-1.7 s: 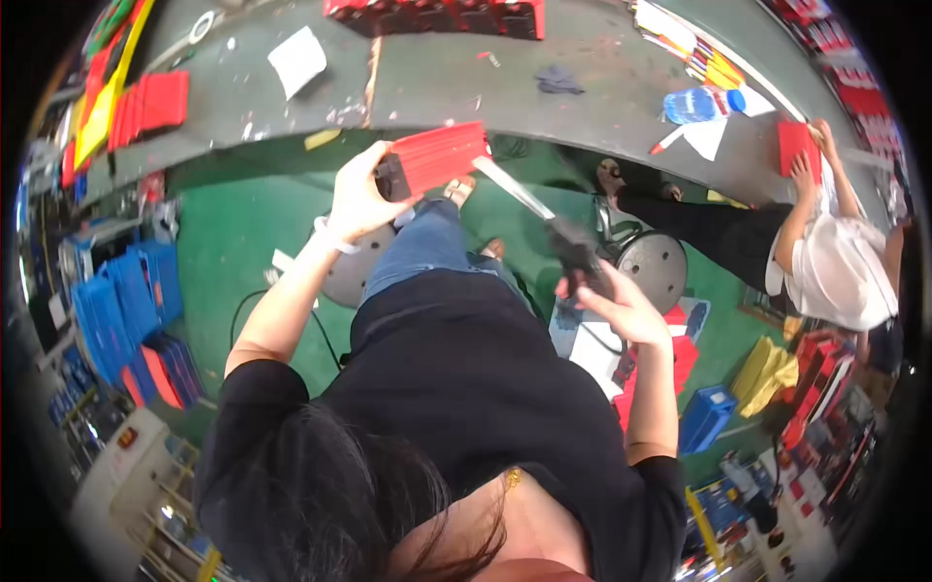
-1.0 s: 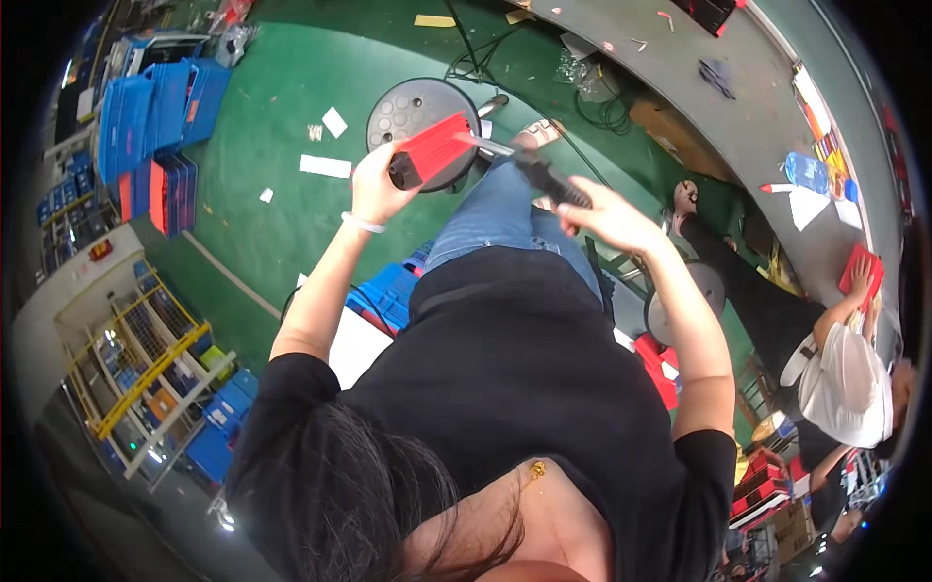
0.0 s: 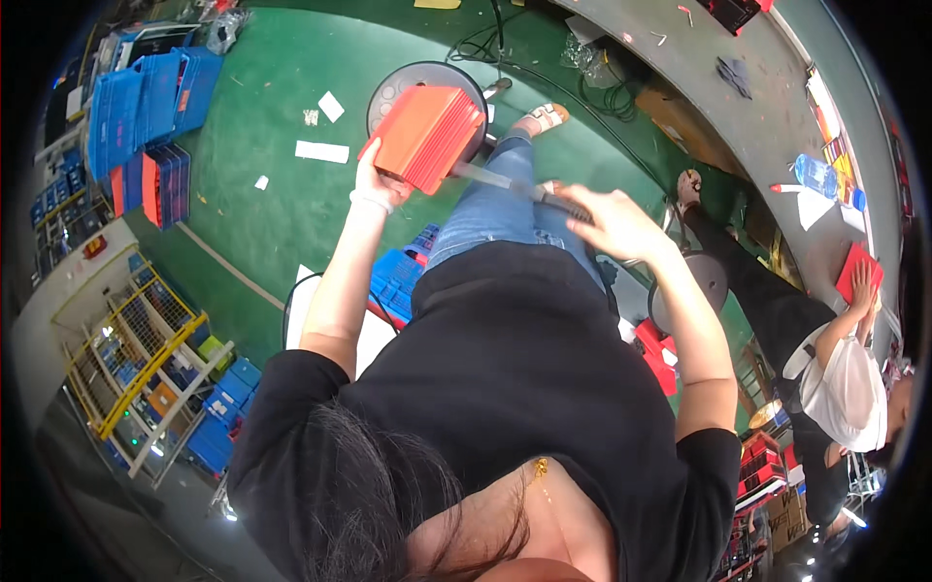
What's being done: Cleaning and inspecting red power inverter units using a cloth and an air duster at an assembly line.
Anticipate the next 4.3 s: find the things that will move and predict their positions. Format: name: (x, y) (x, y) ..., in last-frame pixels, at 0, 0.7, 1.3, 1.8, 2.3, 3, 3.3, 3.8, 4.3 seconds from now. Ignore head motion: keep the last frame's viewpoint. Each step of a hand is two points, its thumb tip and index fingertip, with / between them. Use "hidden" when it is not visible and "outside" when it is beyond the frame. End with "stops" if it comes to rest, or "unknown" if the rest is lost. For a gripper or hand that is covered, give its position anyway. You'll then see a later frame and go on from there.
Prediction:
red power inverter: (424, 137) (435, 142) (526, 85) (640, 45) (729, 48) (762, 112) (765, 78) (751, 74) (740, 67)
black air duster gun: (550, 196) (552, 197) (782, 247) (785, 143) (799, 140) (825, 134) stops
dark gray cloth: (732, 77) (732, 77) (732, 77) (732, 77) (822, 94) hidden hidden (792, 32) (812, 53)
left hand: (378, 137)/(397, 136) (388, 145)/(402, 140) (462, 49)/(485, 53) outside/(612, 12) (704, 49)/(689, 3) (760, 135)/(760, 81) (747, 98)/(735, 40) (735, 76)/(733, 28) (719, 64)/(722, 18)
right hand: (569, 223)/(564, 195) (569, 228)/(562, 200) (776, 249)/(767, 239) (774, 134)/(796, 149) (810, 107)/(817, 103) (805, 35)/(810, 38) (817, 72)/(820, 70) (770, 42)/(780, 30) (795, 63)/(797, 62)

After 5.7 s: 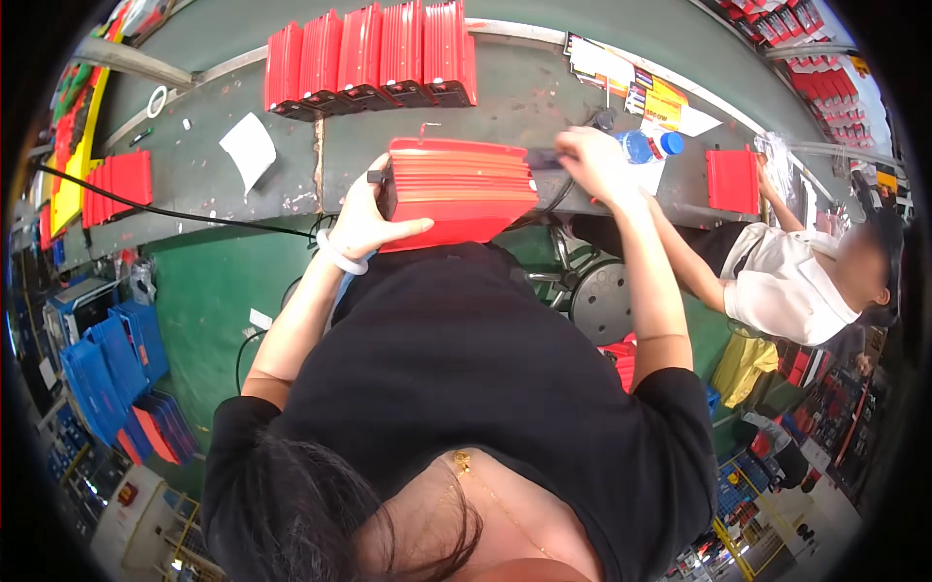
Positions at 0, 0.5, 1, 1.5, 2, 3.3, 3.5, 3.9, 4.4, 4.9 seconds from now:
red power inverter: (457, 191) (439, 184) (446, 193) (441, 211) (458, 198) (415, 105) (409, 119) (413, 135) (401, 145) (404, 136)
dark gray cloth: (543, 157) (437, 192) (547, 169) hidden hidden (491, 153) (568, 114) (465, 69) (468, 150) (517, 134)
left hand: (429, 225)/(417, 156) (435, 226)/(415, 176) (429, 237)/(407, 171) (445, 250)/(428, 198) (438, 239)/(420, 178) (345, 113)/(369, 91) (325, 125)/(359, 94) (331, 126)/(367, 99) (320, 140)/(358, 108) (321, 134)/(362, 106)
right hand: (561, 157)/(564, 146) (439, 210)/(439, 200) (553, 167)/(562, 166) (444, 212)/(447, 208) (533, 186)/(538, 186) (492, 174)/(492, 172) (594, 107)/(601, 100) (481, 76)/(484, 59) (484, 180)/(482, 168) (527, 118)/(526, 104)

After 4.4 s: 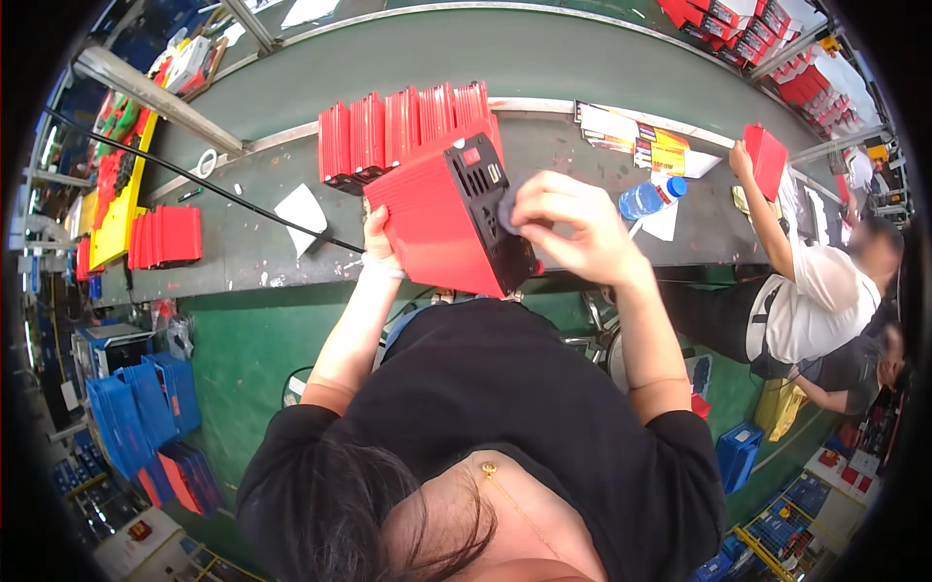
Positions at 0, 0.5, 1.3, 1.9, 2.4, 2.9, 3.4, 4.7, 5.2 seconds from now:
red power inverter: (447, 214) (449, 206) (444, 138) (461, 174) (478, 184) (478, 208) (492, 226) (530, 248) (532, 259)
dark gray cloth: (510, 210) (547, 195) (527, 141) (606, 115) (572, 129) (592, 121) (534, 174) (559, 121) (501, 196)
left hand: (377, 208)/(406, 181) (377, 203)/(410, 180) (384, 166)/(404, 147) (407, 207)/(409, 160) (423, 213)/(419, 160) (443, 237)/(435, 158) (479, 238)/(457, 149) (527, 261)/(492, 187) (531, 262)/(501, 212)
right hand: (526, 231)/(524, 220) (555, 179)/(552, 167) (524, 158)/(525, 137) (627, 99)/(617, 90) (562, 123)/(557, 114) (601, 97)/(591, 94) (523, 178)/(527, 191) (559, 106)/(542, 88) (539, 169)/(511, 180)

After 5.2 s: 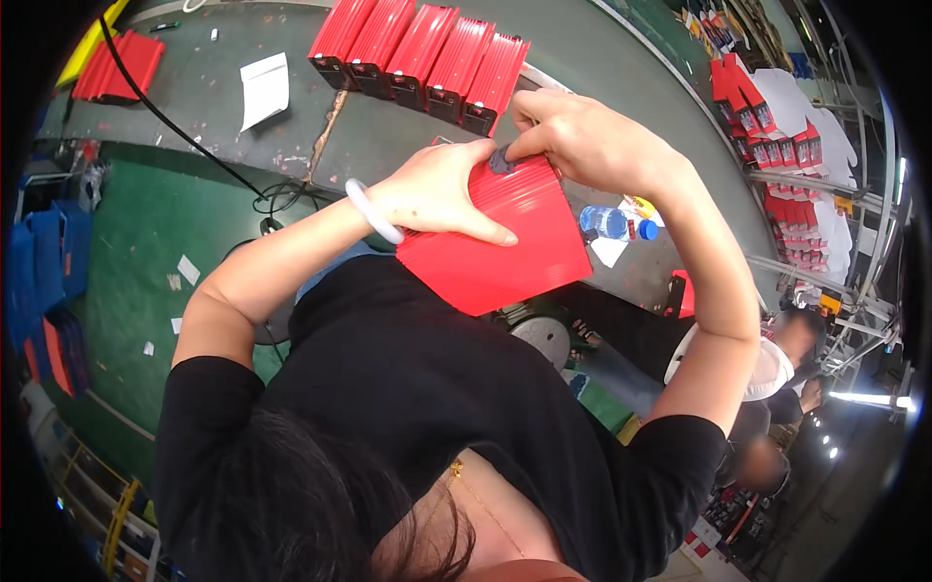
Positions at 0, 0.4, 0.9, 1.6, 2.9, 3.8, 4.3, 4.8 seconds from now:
red power inverter: (502, 236) (504, 231) (505, 227) (517, 207) (591, 161) (589, 168) (570, 171) (565, 202)
dark gray cloth: (502, 160) (546, 151) (599, 142) (614, 275) (506, 260) (503, 277) hidden hidden
left hand: (503, 240)/(490, 173) (496, 256)/(494, 172) (482, 259)/(492, 168) (429, 218)/(481, 108) (552, 89)/(559, 106) (556, 102)/(563, 135) (476, 135)/(499, 141) (469, 170)/(487, 176)
right hand: (554, 155)/(522, 150) (661, 142)/(649, 140) (645, 154)/(618, 137) (646, 268)/(653, 255) (585, 225)/(551, 197) (582, 230)/(550, 208) (524, 232)/(569, 211) (537, 251)/(567, 237)

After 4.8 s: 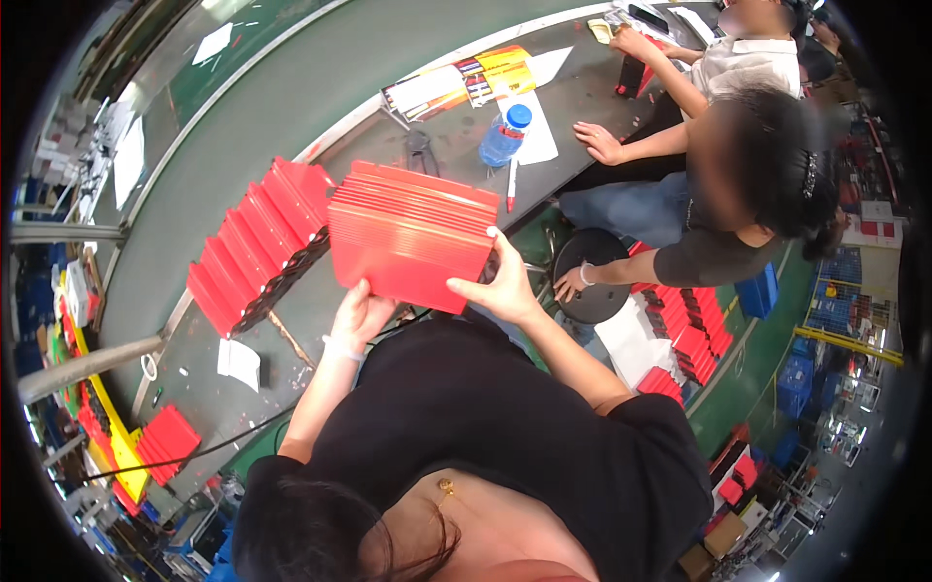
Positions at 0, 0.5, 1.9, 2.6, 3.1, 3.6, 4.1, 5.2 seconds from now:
red power inverter: (412, 236) (532, 230) (613, 101) (609, 142) (582, 116) (615, 142) stops
red power inverter: (304, 196) (304, 196) (304, 196) (304, 196) (304, 196) (304, 196) (304, 196) (386, 379)
white label sheet: (532, 134) (532, 134) (529, 148) (577, 77) (427, 68) (227, 390) (224, 371) (246, 383)
left hand: (359, 283)/(382, 255) (439, 262)/(435, 242) (517, 134)/(546, 130) (564, 56)/(570, 57) (394, 68)/(390, 59) (220, 403)/(217, 401) (240, 363)/(227, 363) (389, 441)/(344, 418)
right hand: (449, 280)/(464, 229) (564, 240)/(575, 225) (629, 96)/(658, 92) (632, 113)/(626, 116) (608, 91)/(608, 97) (480, 130)/(471, 138) (326, 177)/(345, 177) (420, 165)/(431, 153)

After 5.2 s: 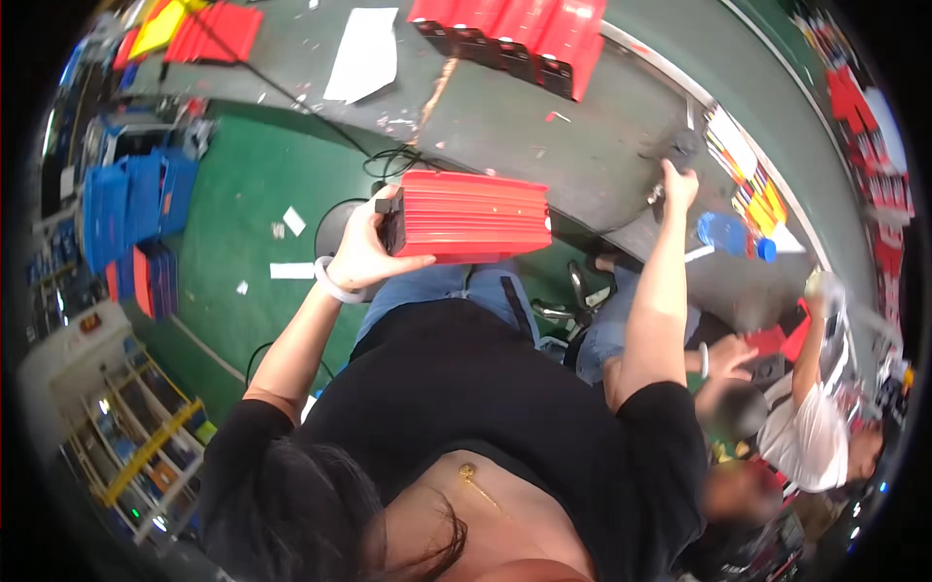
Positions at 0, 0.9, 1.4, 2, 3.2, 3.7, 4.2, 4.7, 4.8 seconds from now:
red power inverter: (466, 217) (324, 248) (323, 275) (321, 285) (336, 285) (331, 291) (334, 280) (373, 215) (381, 203)
black air duster gun: (680, 151) (418, 232) (400, 256) (400, 255) (408, 282) (418, 260) (443, 265) (680, 168) (680, 169)
left hand: (429, 261)/(419, 196) (318, 280)/(290, 263) (317, 303)/(290, 291) (319, 312)/(291, 303) (301, 301)/(319, 299) (298, 308)/(317, 304) (305, 302)/(317, 293) (311, 253)/(334, 221) (314, 239)/(339, 207)
right hand: (658, 155)/(669, 161) (443, 263)/(459, 262) (428, 285)/(439, 278) (424, 274)/(433, 269) (429, 277)/(417, 269) (441, 265)/(431, 258) (467, 271)/(450, 258) (656, 163)/(661, 166) (665, 167)/(678, 179)

